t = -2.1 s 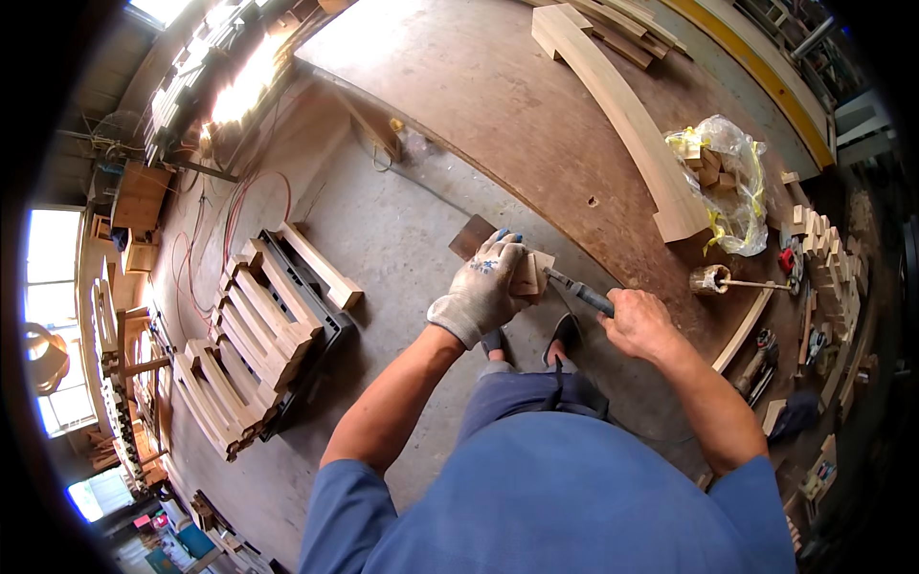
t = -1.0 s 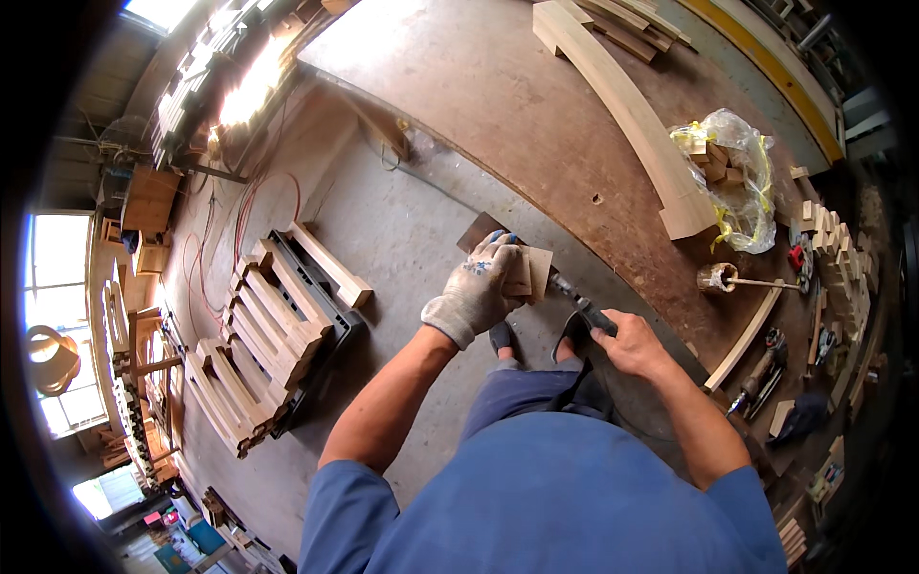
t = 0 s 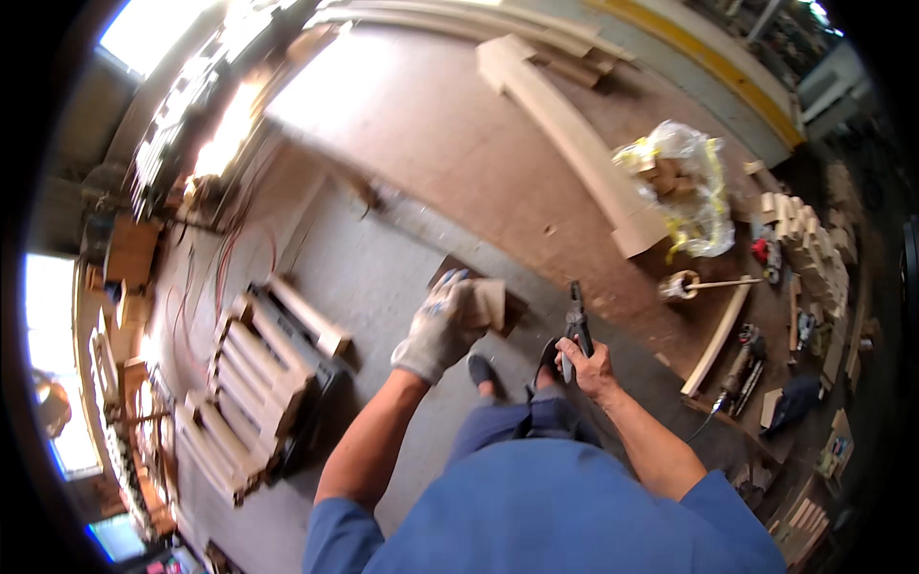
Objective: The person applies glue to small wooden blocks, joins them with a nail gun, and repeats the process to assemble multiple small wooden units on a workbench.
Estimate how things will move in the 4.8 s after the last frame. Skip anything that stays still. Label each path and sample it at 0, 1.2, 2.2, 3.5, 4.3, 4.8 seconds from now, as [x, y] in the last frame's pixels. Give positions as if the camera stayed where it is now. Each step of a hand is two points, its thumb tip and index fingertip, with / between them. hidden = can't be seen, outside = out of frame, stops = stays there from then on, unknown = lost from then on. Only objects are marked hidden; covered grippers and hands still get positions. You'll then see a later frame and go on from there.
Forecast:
pliers with gray-black handles: [577, 323] [616, 278] stops
small wooden block: [471, 303] [587, 312] [598, 304] [589, 304] [588, 298] [571, 291]
thin wooden glue brush: [722, 283] [730, 281] [758, 303] [721, 348] [716, 353] [752, 309]
left hand: [482, 326]/[472, 282] [587, 297]/[597, 308] [574, 285]/[606, 289] [562, 284]/[597, 287] [558, 278]/[592, 283] [536, 272]/[574, 278]
right hand: [562, 343]/[560, 352] [711, 266]/[706, 276] [769, 303]/[756, 303] [698, 349]/[685, 344] [682, 356]/[674, 350] [752, 313]/[737, 312]

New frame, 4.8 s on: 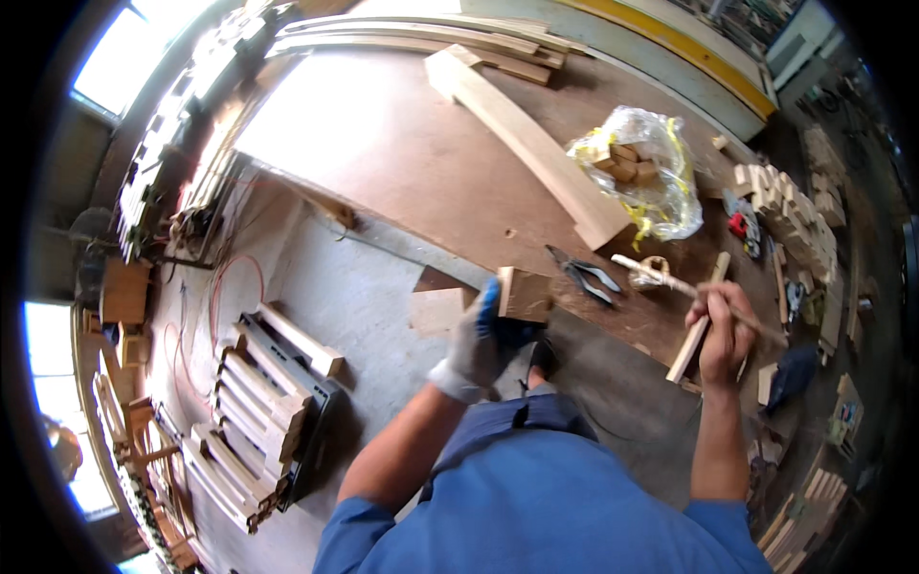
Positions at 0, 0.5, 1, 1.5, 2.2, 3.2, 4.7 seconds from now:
small wooden block: [524, 294] [403, 313] [433, 318] [433, 317] [431, 317] [443, 320] [438, 322]
long wooden leg with block ends: [441, 310] [441, 310] [441, 310] [441, 310] [441, 310] [453, 282] [461, 297]
thin wooden glue brush: [696, 294] [689, 263] stops
left hand: [484, 280]/[528, 280] [407, 338]/[391, 283] [437, 341]/[442, 299] [437, 339]/[443, 296] [434, 340]/[444, 297] [440, 355]/[436, 297] [434, 343]/[436, 298]
right hand: [718, 294]/[701, 294] [674, 260]/[676, 262] [588, 368]/[595, 366] [577, 373]/[584, 372] [567, 371]/[574, 369] [463, 350]/[458, 292] [567, 359]/[572, 338]

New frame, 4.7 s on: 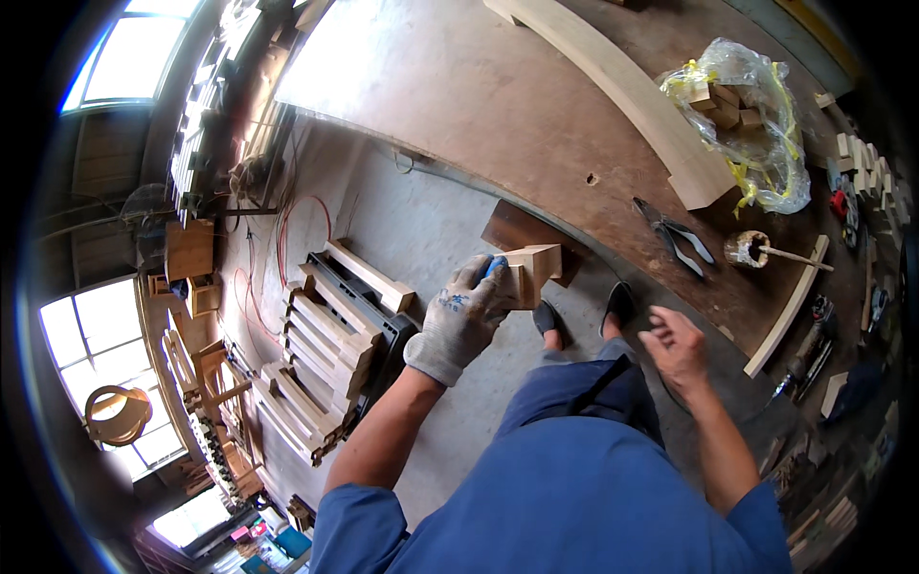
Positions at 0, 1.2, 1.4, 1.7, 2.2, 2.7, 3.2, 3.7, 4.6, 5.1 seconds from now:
gray pneumatic nail gun: [811, 342] [817, 342] [784, 368] [658, 330] [643, 300] [634, 315] [629, 317] [624, 314] stops
right hand: [648, 334]/[656, 311] [790, 358]/[806, 356] [754, 381]/[762, 376] [653, 363]/[658, 340] [634, 333]/[639, 308] [629, 343]/[633, 325] [637, 341]/[636, 332] [627, 342]/[623, 326] [623, 351]/[625, 336] [631, 354]/[642, 333]

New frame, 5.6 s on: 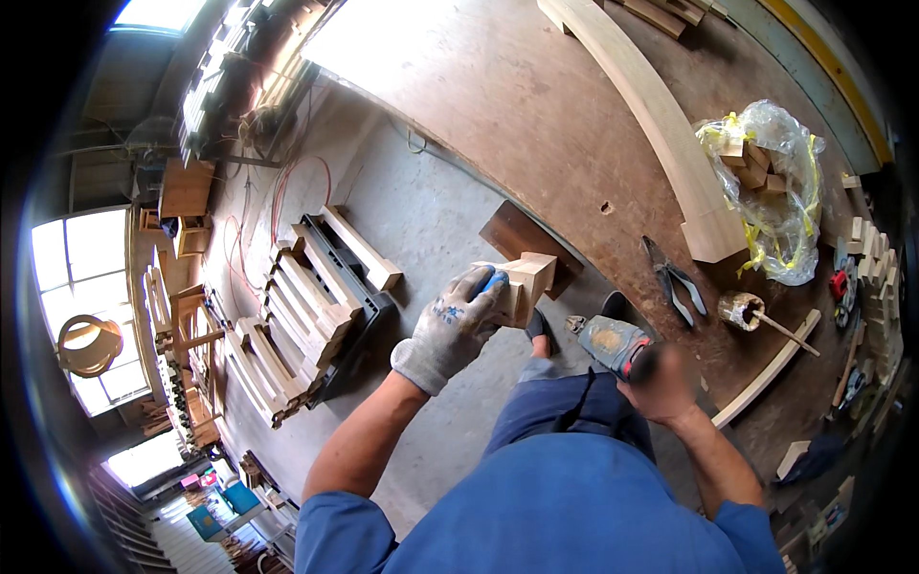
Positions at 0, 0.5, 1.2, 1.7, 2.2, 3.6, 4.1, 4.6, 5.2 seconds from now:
gray pneumatic nail gun: [616, 346] [611, 348] [606, 353] [605, 350] [609, 347] [589, 328] [586, 325] [589, 327] [587, 342]
right hand: [607, 396]/[623, 360] [609, 386]/[615, 360] [608, 390]/[613, 367] [607, 385]/[614, 365] [610, 381]/[617, 363] [600, 367]/[597, 340] [598, 363]/[589, 334] [599, 366]/[590, 337] [591, 372]/[593, 353]

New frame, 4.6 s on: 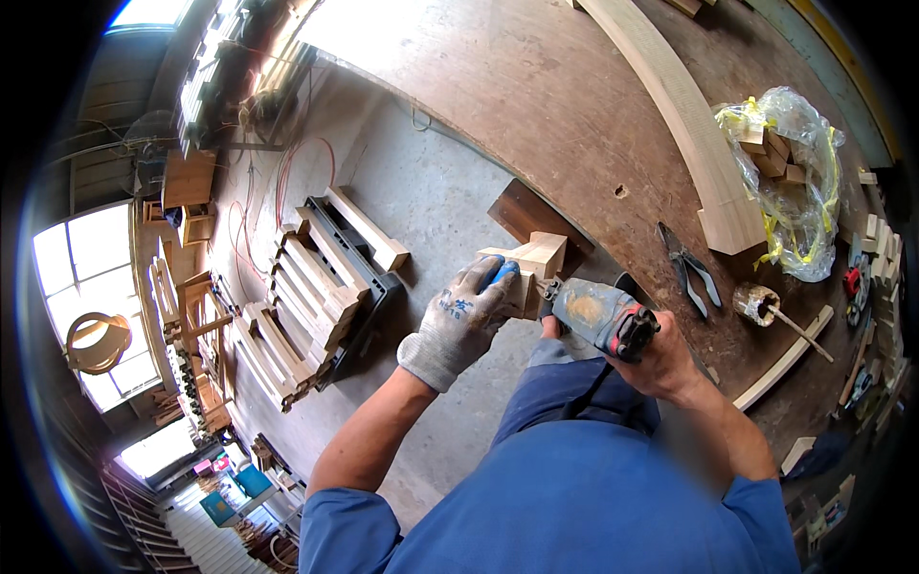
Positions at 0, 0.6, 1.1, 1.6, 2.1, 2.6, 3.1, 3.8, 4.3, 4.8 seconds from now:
small wooden block: [515, 291] [516, 287] [516, 288] [516, 286] [511, 286] [506, 290] [505, 278] [482, 268] [486, 263] [492, 261]
long wooden leg with block ends: [538, 260] [537, 260] [537, 260] [538, 262] [539, 271] [536, 272] [535, 264] [517, 262] [517, 255] [516, 252]
gray pneumatic nail gun: [602, 317] [600, 334] [597, 338] [603, 339] [646, 344] [651, 348] [649, 348] [631, 348] [580, 318] [565, 309]
left hand: [503, 316]/[512, 269] [503, 315]/[514, 268] [504, 316]/[516, 266] [502, 315]/[515, 268] [529, 313]/[500, 251] [519, 320]/[510, 249] [520, 303]/[479, 238] [472, 294]/[466, 222] [480, 260]/[461, 227] [484, 262]/[465, 229]
right hand: [612, 358]/[602, 327] [604, 365]/[606, 346] [603, 366]/[602, 345] [608, 366]/[610, 349] [637, 379]/[648, 361] [641, 380]/[656, 363] [640, 382]/[655, 367] [626, 380]/[636, 362] [586, 345]/[591, 328] [575, 335]/[589, 331]

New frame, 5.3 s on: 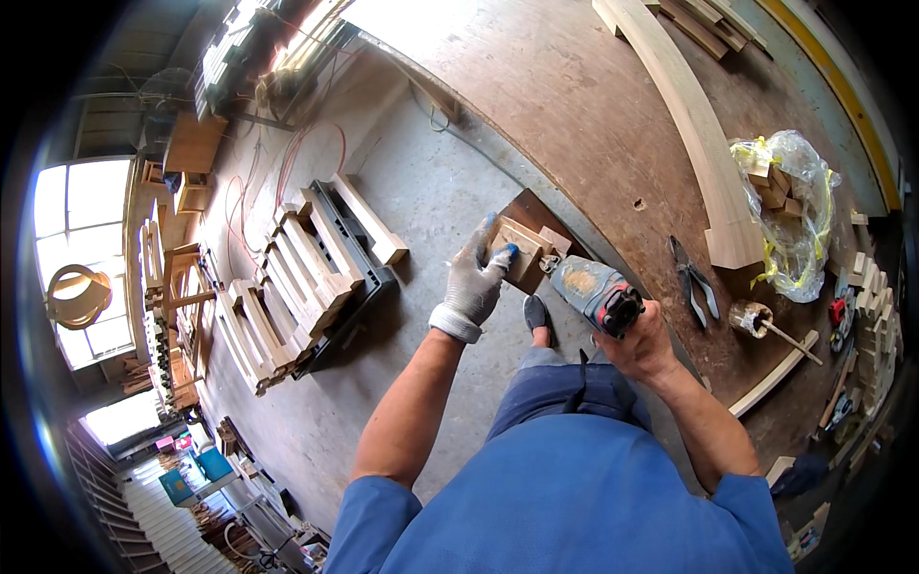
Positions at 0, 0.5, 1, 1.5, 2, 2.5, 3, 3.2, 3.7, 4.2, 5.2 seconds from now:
small wooden block: [513, 253] [515, 253] [515, 253] [516, 253] [500, 245] [483, 245] [500, 245] [509, 247] [333, 191] [362, 264] hidden
long wooden leg with block ends: [537, 245] [539, 247] [541, 250] [542, 250] [536, 253] [537, 258] [532, 254] [540, 252] [446, 251] [500, 313] [533, 249]
gray pneumatic nail gun: [595, 293] [599, 308] [586, 317] [586, 318] [704, 408] [783, 436] [775, 420] [771, 427] stops
left hand: [509, 251]/[491, 219] [509, 251]/[493, 219] [508, 251]/[492, 219] [509, 251]/[494, 219] [494, 244]/[486, 218] [489, 255]/[460, 219] [547, 280]/[510, 254] [546, 263]/[524, 241] [433, 238]/[424, 229] [443, 276]/[468, 271] [506, 251]/[532, 255]
right hand: [593, 326]/[607, 322] [595, 341]/[602, 328] [580, 343]/[588, 325] [580, 343]/[588, 327] [652, 409]/[665, 389] [750, 435]/[756, 433] [765, 424]/[773, 420] [733, 432]/[737, 427] [657, 390]/[665, 381] [651, 354]/[655, 317] [517, 260]/[534, 196]

